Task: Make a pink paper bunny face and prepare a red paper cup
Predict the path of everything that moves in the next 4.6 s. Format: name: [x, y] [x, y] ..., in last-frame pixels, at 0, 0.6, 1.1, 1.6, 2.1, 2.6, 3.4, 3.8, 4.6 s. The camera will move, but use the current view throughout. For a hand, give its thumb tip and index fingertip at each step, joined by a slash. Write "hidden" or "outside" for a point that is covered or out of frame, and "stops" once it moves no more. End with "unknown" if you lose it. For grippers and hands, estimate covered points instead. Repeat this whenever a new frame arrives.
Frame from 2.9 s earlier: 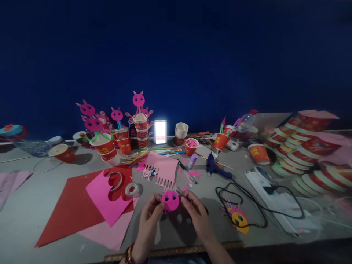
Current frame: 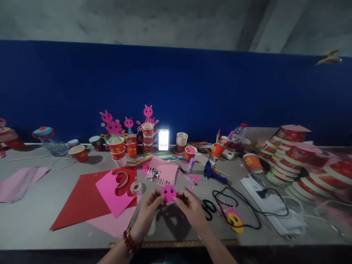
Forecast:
pink paper bunny face: [169, 194] [165, 185] [162, 179] [167, 181] [170, 179] [170, 179] [171, 179] [171, 179] [166, 180]
left hand: [167, 194]/[165, 197] [168, 185]/[166, 177] [158, 181]/[165, 176] [168, 183]/[168, 180] [167, 183]/[165, 179] [165, 181]/[164, 183] [166, 183]/[165, 182] [169, 185]/[168, 179] [163, 182]/[167, 180]
right hand: [175, 197]/[175, 201] [171, 192]/[168, 193] [178, 191]/[175, 192] [172, 192]/[170, 192] [175, 185]/[176, 192] [175, 183]/[176, 191] [176, 184]/[177, 191] [175, 188]/[175, 193] [171, 195]/[171, 190]

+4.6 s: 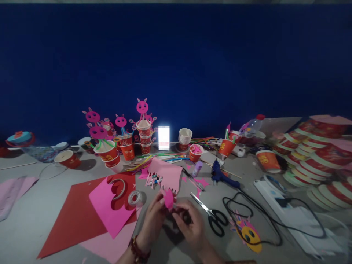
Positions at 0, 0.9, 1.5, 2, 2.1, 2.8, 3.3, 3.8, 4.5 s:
pink paper bunny face: [169, 199] [164, 200] [171, 215] [176, 224] [176, 224] [174, 228] stops
large thin white tape roll: [118, 188] [118, 188] [118, 188] [118, 188] [118, 188] [118, 186] [118, 184] [164, 214] [163, 216]
left hand: [165, 198]/[169, 193] [160, 195]/[163, 193] [162, 212]/[169, 207] [149, 216]/[150, 212] [148, 214]/[150, 210] [120, 193]/[121, 193] [115, 190]/[116, 189] [157, 219]/[161, 217] [151, 219]/[156, 220]
right hand: [176, 214]/[175, 209] [179, 203]/[178, 201] [179, 208]/[182, 212] [185, 220]/[185, 224] [185, 219]/[185, 223] [184, 216]/[186, 222] [186, 214]/[187, 221] [171, 214]/[163, 210] [171, 213]/[163, 209]

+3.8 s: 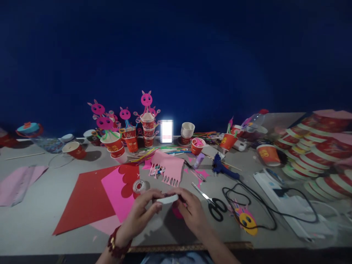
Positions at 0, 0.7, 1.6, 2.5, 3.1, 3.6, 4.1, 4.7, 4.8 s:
large thin white tape roll: [168, 199] [167, 199] [161, 191] [162, 193] [162, 192] [132, 178] [115, 188] stops
left hand: [161, 202]/[165, 201] [156, 201]/[160, 203] [165, 200]/[168, 201] [160, 201]/[168, 198] [158, 200]/[167, 195] [133, 187]/[136, 178] [140, 198]/[143, 188] [172, 232]/[180, 219] [171, 231]/[180, 219]
right hand: [174, 198]/[167, 195] [174, 197]/[167, 193] [175, 196]/[175, 197] [176, 197]/[177, 201] [175, 199]/[174, 203] [198, 196]/[199, 198] [189, 205]/[189, 210] [184, 209]/[183, 210] [184, 208]/[183, 209]

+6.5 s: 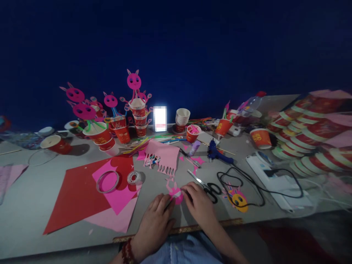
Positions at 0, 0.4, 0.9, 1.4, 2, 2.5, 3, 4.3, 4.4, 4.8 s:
pink paper bunny face: [176, 195] [176, 196] [177, 195] [177, 193] [184, 180] [181, 183] [185, 182] stops
left hand: [168, 218]/[176, 200] [167, 217]/[176, 202] [168, 214]/[172, 199] [175, 197]/[172, 202] [165, 199]/[168, 203] [155, 193]/[162, 191] [156, 183]/[162, 182] [175, 158]/[175, 159] [176, 137]/[178, 136] [183, 122]/[184, 116]
right hand: [185, 192]/[181, 193] [183, 197]/[181, 195] [182, 191]/[183, 192] [184, 190]/[184, 186] [190, 177]/[187, 174] [183, 179]/[180, 181] [176, 172]/[178, 179] [192, 168]/[188, 171] [189, 169]/[187, 174] [181, 173]/[183, 180]

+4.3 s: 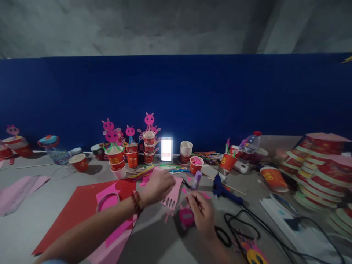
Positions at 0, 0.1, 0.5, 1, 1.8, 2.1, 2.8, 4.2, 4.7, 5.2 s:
black-handled scissors: [219, 233] [219, 233] [219, 233] [219, 233] [219, 233] [219, 233] [219, 233] [219, 233] [207, 226] [211, 227]
red paper cup: [186, 147] [186, 147] [186, 147] [182, 158] [168, 194] [166, 214] [166, 235] hidden [166, 225] [163, 221]
left hand: [175, 184]/[175, 186] [177, 164]/[180, 163] [186, 152]/[187, 148] unknown
right hand: [190, 195]/[187, 200] [187, 196]/[185, 204] [180, 201]/[181, 210] [179, 202]/[180, 212] [185, 203]/[184, 190] [168, 215]/[170, 198] [191, 212]/[190, 215] [210, 199]/[208, 202] [212, 229]/[210, 228] [222, 236]/[216, 232]

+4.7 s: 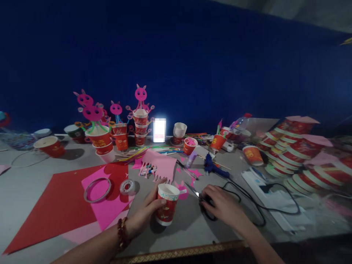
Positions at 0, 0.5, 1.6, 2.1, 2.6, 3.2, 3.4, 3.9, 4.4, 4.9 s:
black-handled scissors: [201, 199] [205, 199] [188, 170] [182, 182] [182, 184] [180, 188] [182, 188] [180, 191] [183, 193] [184, 196]
red paper cup: [167, 204] [163, 201] [150, 189] [156, 190] [159, 194] [157, 191] [158, 191] [159, 196] [161, 194] [161, 194]
left hand: [165, 199]/[166, 179] [158, 188]/[166, 176] [142, 172]/[158, 170] [149, 178]/[160, 171] [158, 187]/[160, 177] [159, 186]/[155, 188] [160, 187]/[159, 188] [159, 183]/[161, 187] [161, 186]/[164, 185] [162, 187]/[165, 187]
right hand: [206, 200]/[204, 199] [214, 205]/[209, 202] [187, 165]/[180, 160] [181, 174]/[178, 176] [173, 179]/[171, 181] [170, 183]/[167, 183] [171, 182]/[170, 185] [170, 186]/[169, 189] [173, 188]/[171, 191] [174, 191]/[170, 194]

